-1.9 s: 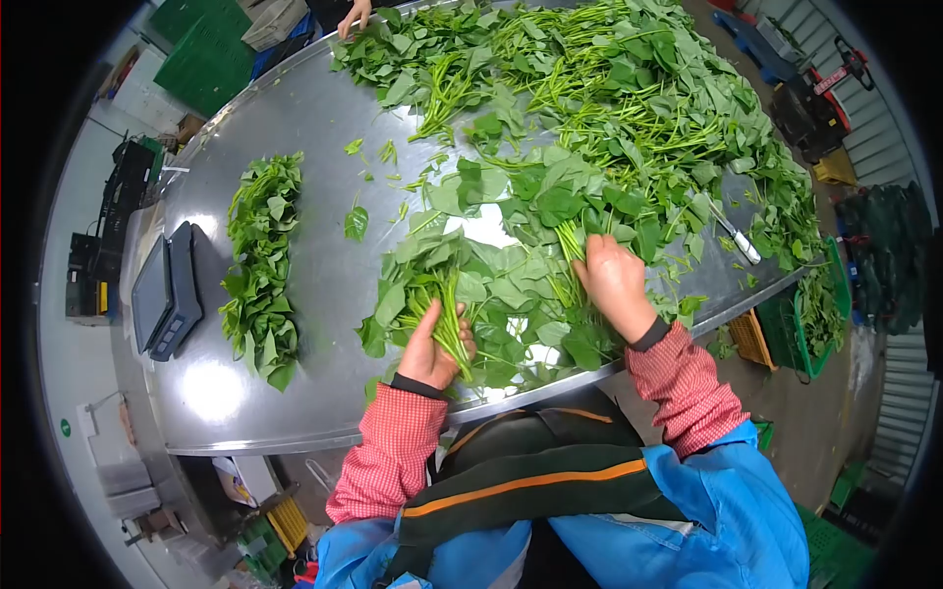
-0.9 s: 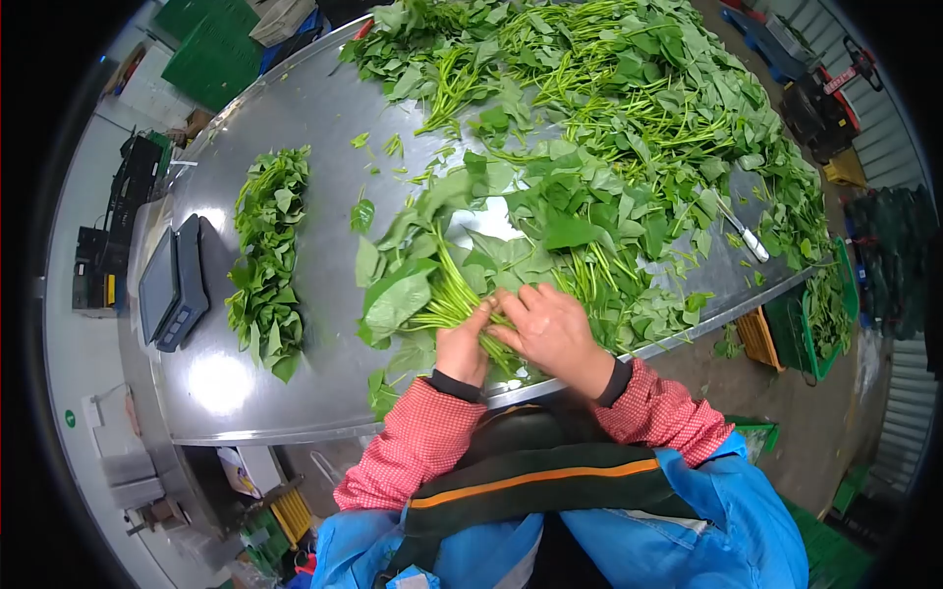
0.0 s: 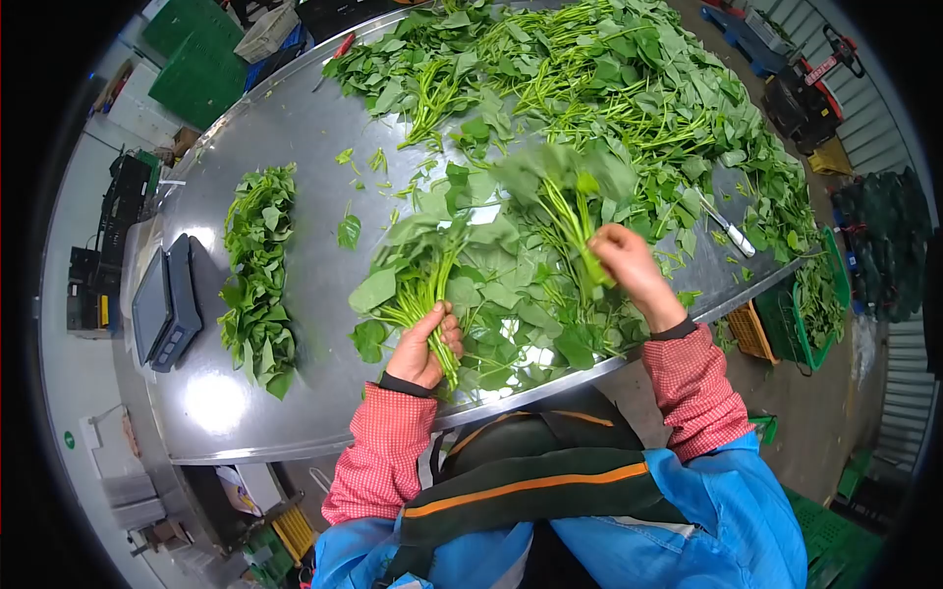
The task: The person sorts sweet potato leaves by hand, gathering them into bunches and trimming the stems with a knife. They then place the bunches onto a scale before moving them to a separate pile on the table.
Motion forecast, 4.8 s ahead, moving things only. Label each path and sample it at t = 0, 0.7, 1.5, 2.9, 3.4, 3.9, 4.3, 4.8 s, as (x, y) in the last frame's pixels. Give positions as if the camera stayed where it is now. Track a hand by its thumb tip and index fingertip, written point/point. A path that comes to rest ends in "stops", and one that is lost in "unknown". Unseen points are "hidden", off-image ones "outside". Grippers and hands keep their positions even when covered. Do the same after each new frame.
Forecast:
bunch of sweet potato leaves: (417, 280) (439, 282) (400, 288) (385, 286) (386, 281) (406, 284) (392, 280) (410, 280)
leafy sweet potato sprig: hidden hidden hidden (496, 252) (500, 223) (481, 235) (499, 251) (457, 274)
left hand: (437, 307)/(447, 309) (482, 309)/(485, 298) (447, 302)/(440, 292) (439, 309)/(441, 299) (445, 301)/(450, 290) (472, 300)/(468, 290) (462, 301)/(455, 291) (468, 301)/(466, 292)
right hand: (591, 246)/(596, 254) (504, 306)/(510, 294) (516, 374)/(525, 366) (505, 250)/(509, 249) (502, 234)/(507, 239) (488, 257)/(494, 258) (497, 255)/(507, 256) (494, 295)/(497, 297)

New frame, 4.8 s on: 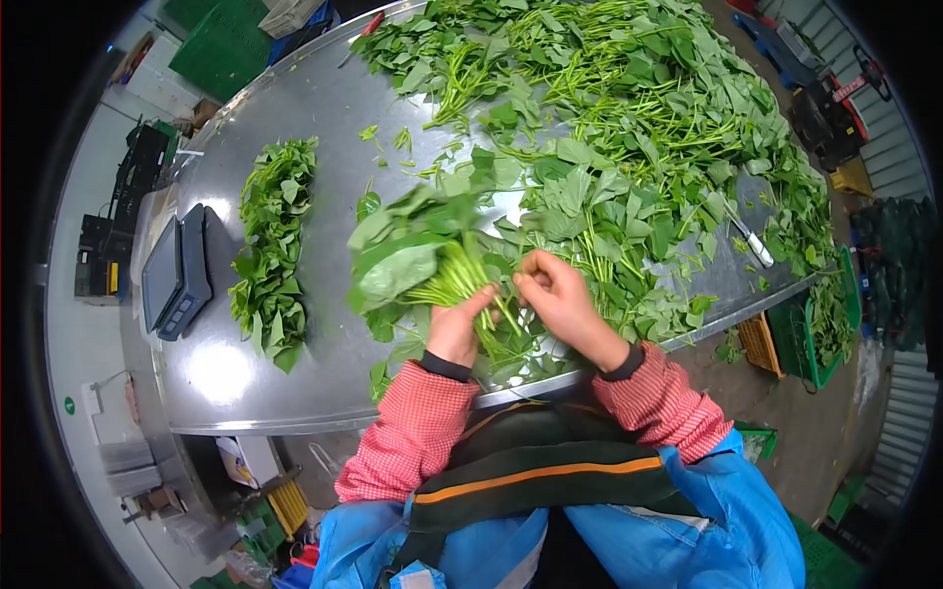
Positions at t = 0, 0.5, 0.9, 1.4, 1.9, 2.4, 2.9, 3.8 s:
bunch of sweet potato leaves: (430, 261) (425, 256) (451, 273) (426, 250) (437, 241) (428, 266) (429, 252) (459, 269)
leafy sweet potato sprig: (479, 258) (456, 234) hidden hidden hidden hidden hidden hidden
left hand: (487, 286)/(486, 276) (482, 279)/(481, 269) (489, 297)/(496, 292) (484, 280)/(484, 267) (484, 278)/(480, 265) (464, 263)/(468, 262) (489, 273)/(493, 268) (472, 292)/(483, 296)
right hand: (515, 282)/(517, 284) (515, 311)/(527, 317) (605, 260)/(613, 262) (587, 253)/(594, 251) (508, 295)/(523, 293) (575, 283)/(577, 274) (523, 283)/(525, 291) (591, 279)/(589, 277)

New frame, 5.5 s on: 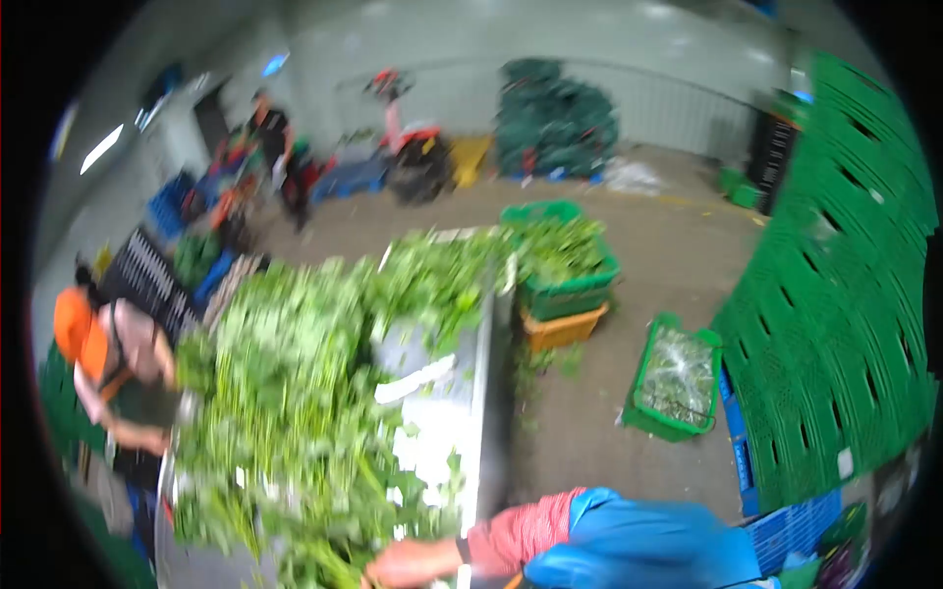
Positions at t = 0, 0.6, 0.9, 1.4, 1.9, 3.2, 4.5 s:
bunch of sweet potato leaves: (324, 562) outside outside outside outside outside outside
left hand: (364, 581)/(375, 574) outside outside outside outside/(361, 584) outside outside
right hand: (388, 586)/(388, 580) outside (362, 496)/(373, 491) (366, 519)/(369, 512) (359, 559)/(359, 555) outside outside

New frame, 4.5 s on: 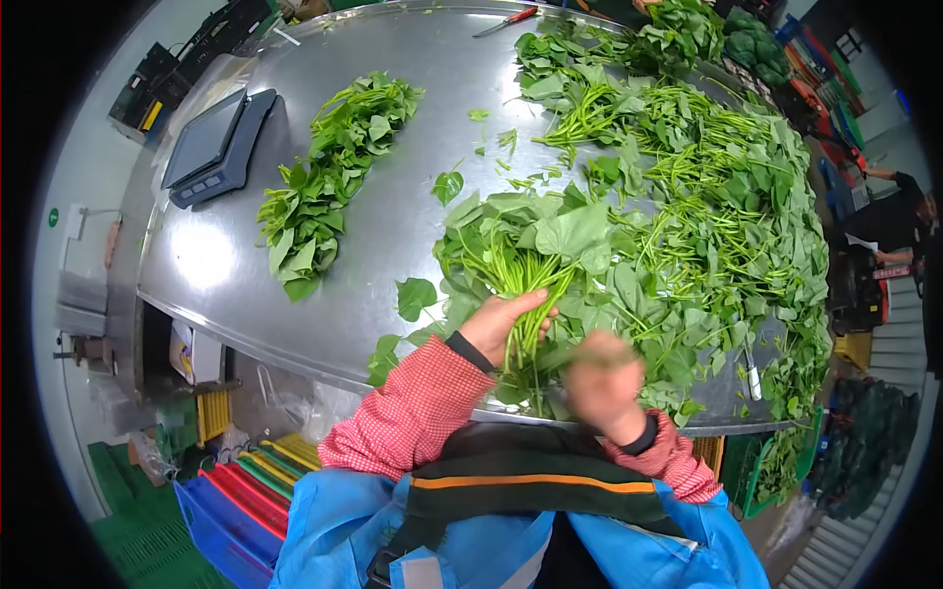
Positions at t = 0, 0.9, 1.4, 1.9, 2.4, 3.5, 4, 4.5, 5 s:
bunch of sweet potato leaves: (523, 262) (466, 336) (268, 284) (263, 295) (309, 298) hidden hidden hidden hidden
white-handled knife: (751, 368) (751, 368) (751, 368) (751, 368) (751, 368) (795, 438) (781, 382) (768, 391) (757, 400)
loose leaf scraps: hidden hidden hidden (537, 301) (608, 331) (823, 358) hidden hidden hidden
left hand: (543, 295)/(549, 296) (380, 369)/(387, 369) (343, 370)/(344, 381) (363, 375)/(365, 370) (507, 384)/(521, 303) (822, 362)/(834, 326) (779, 371)/(773, 378) (709, 375)/(710, 363) (676, 357)/(675, 343)
right hand: (566, 357)/(578, 366) (463, 338)/(418, 286) (247, 295)/(228, 245) (230, 310)/(217, 264) (681, 356)/(702, 345) (805, 443)/(803, 441) (798, 400)/(801, 398) (792, 300)/(800, 276) (761, 261)/(756, 234)

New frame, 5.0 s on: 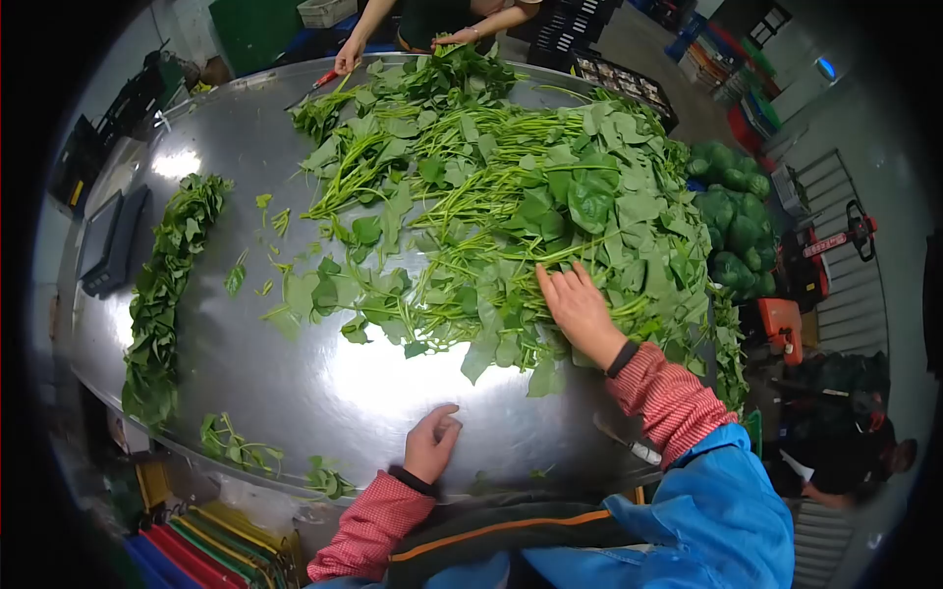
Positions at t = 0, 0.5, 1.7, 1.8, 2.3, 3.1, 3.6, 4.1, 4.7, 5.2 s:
white-handled knife: (631, 445) (631, 445) (631, 445) (631, 445) (631, 445) (631, 445) (631, 445) (631, 445) (638, 424) (563, 427)
large handful of sweet potato leaves: (567, 272) (567, 272) (572, 268) (573, 273) (644, 341) (688, 376) (682, 396) (628, 408) (559, 463) (538, 478)
left hand: (455, 428)/(453, 411) (457, 418)/(451, 397) (487, 337)/(477, 287) (488, 336)/(478, 286) (488, 335)/(477, 287) (665, 345)/(663, 335) (674, 419)/(678, 368) (630, 409)/(632, 392) (568, 449)/(577, 428) (560, 474)/(565, 454)
right hand: (561, 297)/(544, 265) (550, 270)/(535, 239) (541, 283)/(523, 258) (544, 288)/(528, 265) (646, 335)/(650, 294) (702, 349)/(720, 314) (678, 387)/(693, 335) (655, 423)/(666, 410) (638, 444)/(637, 435) (593, 456)/(597, 458)

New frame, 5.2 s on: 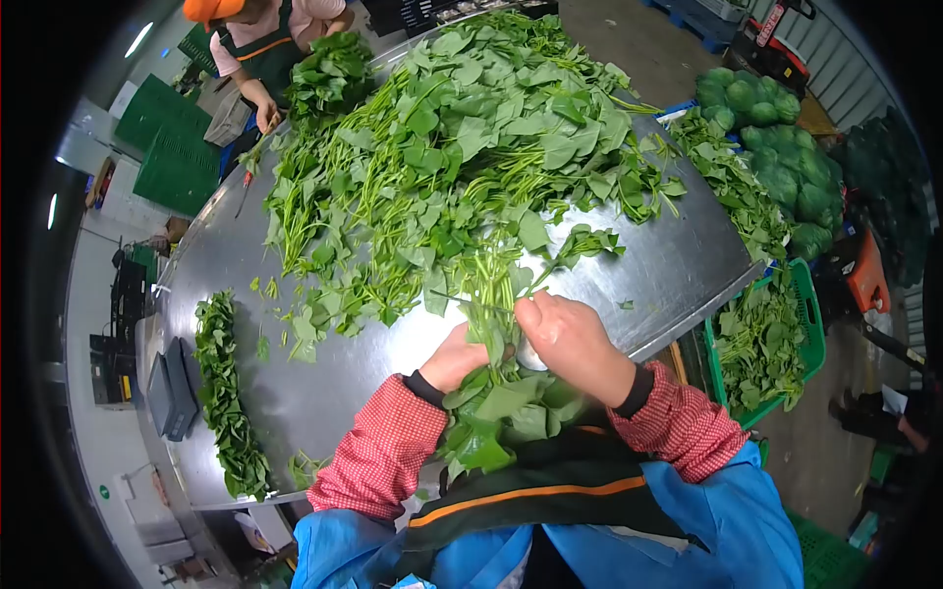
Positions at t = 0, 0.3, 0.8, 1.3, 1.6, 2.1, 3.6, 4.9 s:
white-handled knife: (494, 308) (575, 297) (571, 298) (636, 253) (635, 294) stops
large handful of sweet potato leaves: (494, 368) (444, 369) (439, 364) (421, 286) (435, 309) stops
small bunch of sweet potato sprigs: hidden hidden hidden hidden hidden (473, 272) (391, 337) (378, 365)
left hand: (510, 354)/(517, 334) (452, 347)/(454, 327) (445, 351)/(440, 323) (442, 345)/(460, 309) (410, 392)/(398, 360) (410, 377)/(393, 362) (417, 372)/(426, 370) (385, 381)/(390, 384)
right hand: (536, 321)/(538, 321) (591, 316)/(594, 315) (585, 319)/(585, 314) (643, 280)/(650, 266) (565, 312)/(576, 299) (481, 322)/(489, 321) (438, 377)/(450, 376) (425, 375)/(433, 379)

